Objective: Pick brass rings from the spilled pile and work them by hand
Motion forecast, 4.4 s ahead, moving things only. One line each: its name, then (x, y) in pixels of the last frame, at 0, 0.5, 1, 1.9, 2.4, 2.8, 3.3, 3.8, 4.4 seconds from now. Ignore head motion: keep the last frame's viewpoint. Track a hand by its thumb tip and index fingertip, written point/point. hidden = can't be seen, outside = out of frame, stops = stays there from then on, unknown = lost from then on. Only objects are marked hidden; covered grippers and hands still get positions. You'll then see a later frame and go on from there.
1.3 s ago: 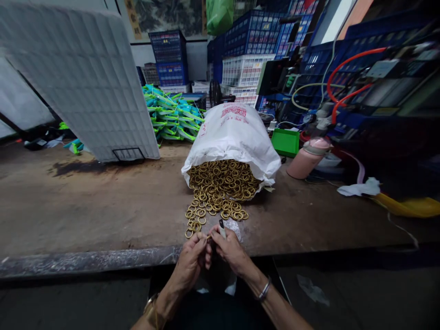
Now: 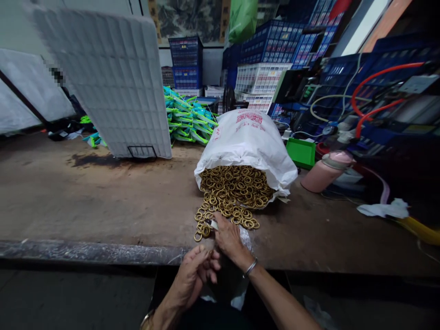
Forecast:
small trimming knife with white handle: (212, 224) (212, 220) (224, 237) (226, 235) (216, 246) (219, 233) (211, 222) (221, 224) (222, 236)
handful of brass rings: (207, 258) (197, 261) (208, 241) (212, 244) (209, 246) (212, 251) (192, 264) (202, 234) (206, 243)
left hand: (209, 249)/(212, 255) (199, 243)/(200, 250) (209, 239)/(209, 239) (210, 242)/(210, 251) (209, 241)/(209, 248) (211, 251)/(212, 262) (198, 243)/(201, 241) (206, 239)/(205, 233) (209, 245)/(209, 254)
right hand: (221, 229)/(213, 218) (218, 223)/(211, 220) (212, 239)/(215, 244) (218, 235)/(217, 243) (221, 253)/(212, 250) (225, 239)/(219, 235) (214, 225)/(211, 221) (213, 231)/(214, 231) (209, 238)/(210, 245)

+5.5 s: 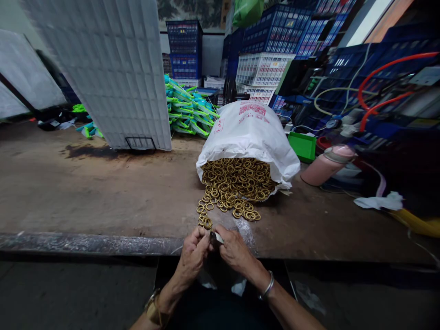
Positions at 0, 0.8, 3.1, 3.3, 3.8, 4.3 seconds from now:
small trimming knife with white handle: (218, 237) (209, 207) (230, 217) (232, 213) (233, 211) (223, 224)
handful of brass rings: (211, 237) (195, 251) (222, 222) (222, 217) (218, 219) (218, 222)
left hand: (211, 233)/(209, 242) (199, 232)/(203, 233) (223, 215)/(222, 227) (224, 215)/(220, 225) (219, 216)/(216, 224) (219, 218)/(216, 227)
right hand: (225, 245)/(213, 240) (212, 208)/(209, 205) (221, 214)/(224, 220) (221, 211)/(224, 219) (224, 208)/(223, 215) (230, 230)/(220, 227)

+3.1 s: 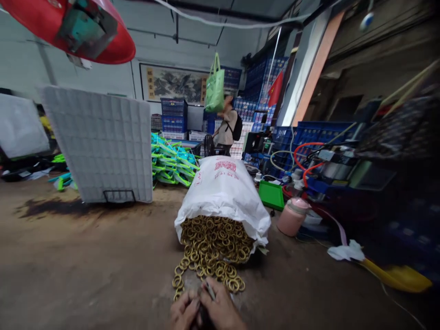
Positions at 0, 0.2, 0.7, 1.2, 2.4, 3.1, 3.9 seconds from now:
small trimming knife with white handle: (210, 291) (211, 285) (211, 284) (202, 303) (199, 283) (207, 291) (197, 306)
handful of brass rings: (200, 301) (199, 295) (194, 299) (193, 304) outside (191, 303) (188, 306)
left hand: (199, 292)/(199, 309) (200, 292)/(197, 308) (194, 295)/(192, 306) (194, 298)/(191, 312) (168, 308)/(167, 307) (194, 301)/(195, 309) (191, 300)/(186, 310)
right hand: (198, 287)/(203, 297) (198, 285)/(202, 295) (201, 280)/(200, 291) (209, 313)/(197, 310) (195, 287)/(195, 292) (194, 293)/(198, 303) (206, 320)/(194, 315)

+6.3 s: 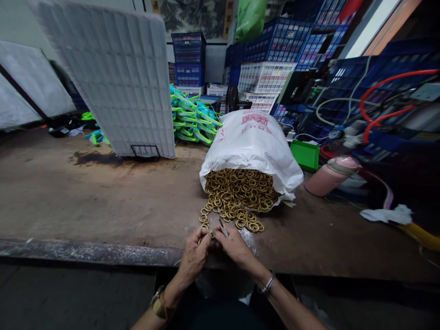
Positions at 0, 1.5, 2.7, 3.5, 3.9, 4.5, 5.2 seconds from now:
small trimming knife with white handle: (224, 229) (218, 237) (216, 228) (219, 228) (223, 226) (214, 237) (219, 226)
handful of brass rings: (212, 237) (211, 237) (189, 248) (201, 241) (209, 237) (206, 238) (204, 246)
left hand: (214, 233)/(213, 239) (211, 231)/(208, 240) (192, 231)/(192, 236) (210, 237)/(212, 240) (208, 234)/(209, 242) (211, 233)/(207, 240) (209, 240)/(207, 249)
right hand: (213, 229)/(216, 238) (223, 245)/(212, 240) (217, 231)/(215, 230) (208, 229)/(212, 235) (213, 226)/(212, 236) (223, 244)/(213, 237) (225, 233)/(219, 229)

